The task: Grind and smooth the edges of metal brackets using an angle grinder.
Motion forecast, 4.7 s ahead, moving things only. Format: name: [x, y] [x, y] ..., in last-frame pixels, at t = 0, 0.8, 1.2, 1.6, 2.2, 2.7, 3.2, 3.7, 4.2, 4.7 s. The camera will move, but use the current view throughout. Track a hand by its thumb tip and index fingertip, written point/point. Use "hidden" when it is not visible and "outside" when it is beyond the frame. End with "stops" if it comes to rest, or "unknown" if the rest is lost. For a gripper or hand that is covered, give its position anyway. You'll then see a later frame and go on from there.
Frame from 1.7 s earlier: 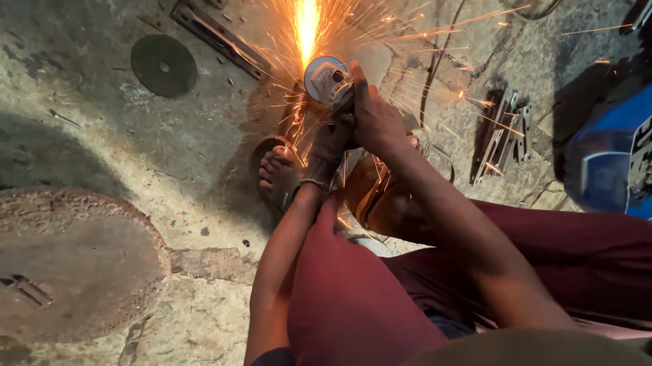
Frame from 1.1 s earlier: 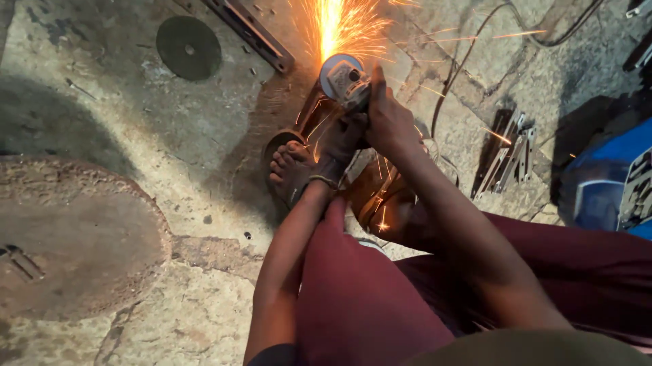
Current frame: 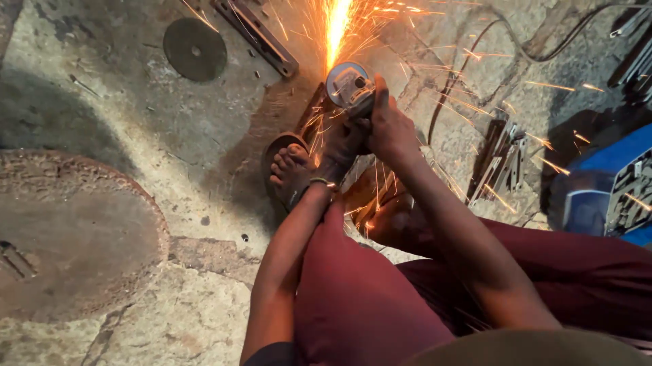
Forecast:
left hand: [362, 118]/[370, 129] [363, 119]/[373, 114] [368, 128]/[377, 121] [363, 125]/[365, 123] [362, 123]/[367, 132] [363, 120]/[371, 121] [358, 125]/[365, 128] [359, 125]/[364, 128] [357, 124]/[366, 125] [365, 123]/[365, 121]

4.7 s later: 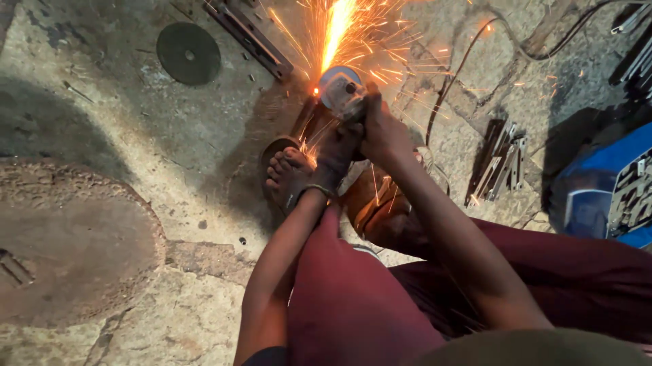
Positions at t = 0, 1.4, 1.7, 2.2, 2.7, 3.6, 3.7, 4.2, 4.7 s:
left hand: [356, 127]/[357, 125] [351, 127]/[359, 134] [352, 126]/[358, 140] [358, 131]/[356, 121] [353, 128]/[359, 129] [354, 126]/[362, 132] [356, 133]/[357, 137] [355, 128]/[362, 133] [356, 127]/[366, 131]
right hand: [353, 131]/[375, 81] [341, 130]/[370, 83] [338, 131]/[372, 83] [352, 135]/[369, 84] [358, 133]/[362, 79] [353, 130]/[362, 78] [353, 134]/[356, 80] [355, 132]/[361, 78] [346, 133]/[378, 74]

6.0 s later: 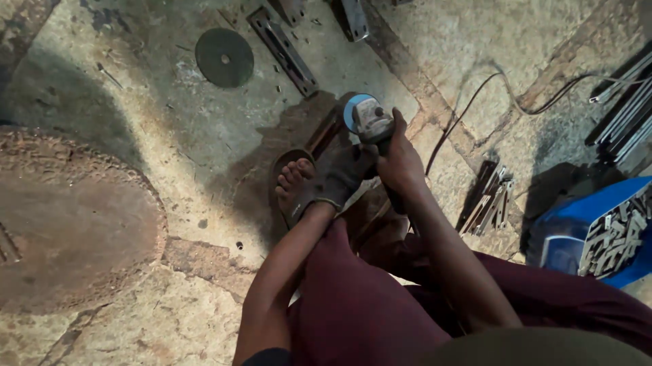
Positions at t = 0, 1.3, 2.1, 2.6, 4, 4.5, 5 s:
left hand: [373, 146]/[376, 161] [379, 155]/[377, 164] [369, 153]/[370, 151] [368, 148]/[367, 151] [365, 150]/[368, 155] [365, 146]/[366, 149] [366, 148]/[369, 155]
right hand: [369, 148]/[402, 107] [367, 151]/[405, 110] [369, 149]/[388, 101] [370, 151]/[385, 103] [371, 156]/[402, 105] [368, 149]/[392, 104] [362, 146]/[395, 106]

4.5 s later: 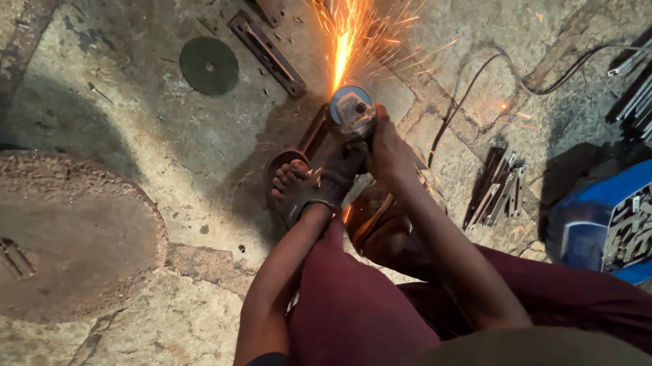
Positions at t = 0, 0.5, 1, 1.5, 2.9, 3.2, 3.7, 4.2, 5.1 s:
angle grinder with blue disc: [356, 118] [361, 119] [355, 120] [356, 121] [387, 107] [403, 92] [397, 99] stops
metal channel bracket: [315, 131] [315, 131] [315, 131] [315, 131] [315, 131] [306, 120] [303, 125] [275, 108] [301, 92]
left hand: [362, 145]/[364, 148] [364, 147]/[367, 154] [356, 144]/[362, 151] [361, 151]/[364, 150] [342, 163]/[343, 146] [293, 135]/[280, 121] [293, 137]/[279, 128] [263, 111]/[266, 124] [279, 108]/[277, 96]
right hand: [364, 149]/[383, 102] [357, 147]/[387, 103] [357, 152]/[380, 102] [351, 151]/[382, 105] [371, 128]/[413, 94] [383, 108]/[429, 78] [377, 116]/[423, 88] [379, 118]/[423, 88] [377, 121]/[416, 93]

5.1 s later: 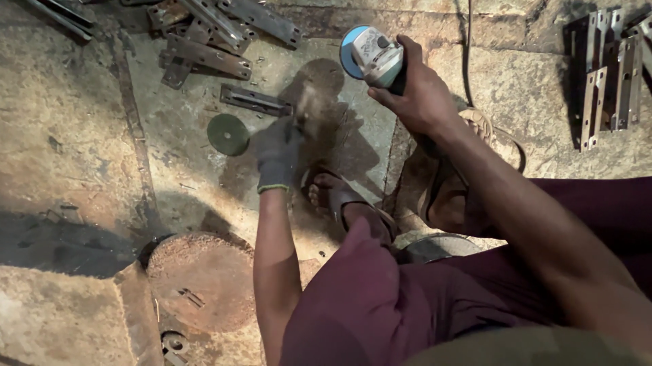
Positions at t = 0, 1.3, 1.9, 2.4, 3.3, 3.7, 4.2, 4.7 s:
metal channel bracket: [305, 107] [338, 113] [293, 134] [331, 142] [315, 139] [264, 168] [265, 120] [246, 147]
left hand: [298, 129]/[293, 119] [333, 129]/[324, 127] [297, 152]/[287, 141] [321, 157]/[318, 148] [318, 150]/[312, 151] [278, 176]/[276, 181] [282, 129]/[278, 135] [270, 144]/[262, 149]
right hand: [372, 98]/[406, 38] [365, 97]/[395, 36] [369, 89]/[401, 29] [374, 94]/[405, 38] [376, 92]/[401, 36] [378, 88]/[403, 35] [372, 93]/[395, 36] [371, 96]/[391, 39]

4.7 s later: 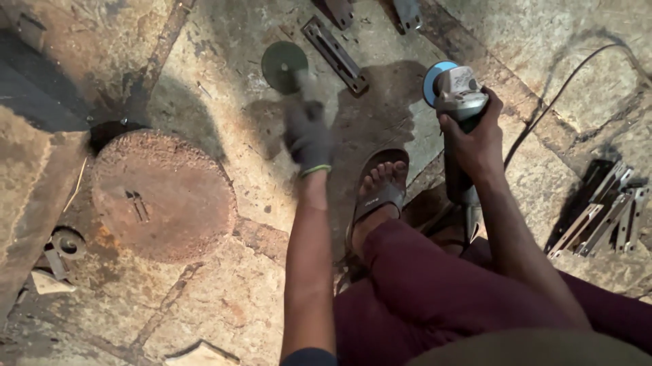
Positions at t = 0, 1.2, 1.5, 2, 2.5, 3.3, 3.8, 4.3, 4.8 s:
angle grinder with blue disc: [461, 103] [453, 102] [452, 100] [456, 97] [458, 103] [455, 105] [448, 103] [443, 124] [431, 136]
metal channel bracket: [304, 89] [287, 155] [272, 159] [337, 139] [379, 125] [382, 132] stops
dark slotted metal bracket: [335, 55] [335, 55] [335, 55] [335, 55] [335, 55] [293, 14] [306, 22] stops
left hand: [321, 101]/[307, 101] [289, 173]/[286, 171] [278, 159]/[273, 166] [327, 150]/[323, 142] [348, 139]/[343, 131] [359, 67]/[348, 31] [384, 164]/[388, 118] [416, 180]/[413, 179] [448, 169]/[454, 169]
right hand: [443, 120]/[489, 88] [436, 121]/[479, 88] [437, 120]/[480, 86] [438, 115]/[488, 81] [439, 122]/[488, 88] [437, 126]/[484, 92] [432, 124]/[480, 92] [429, 150]/[473, 107] [435, 167]/[458, 121]

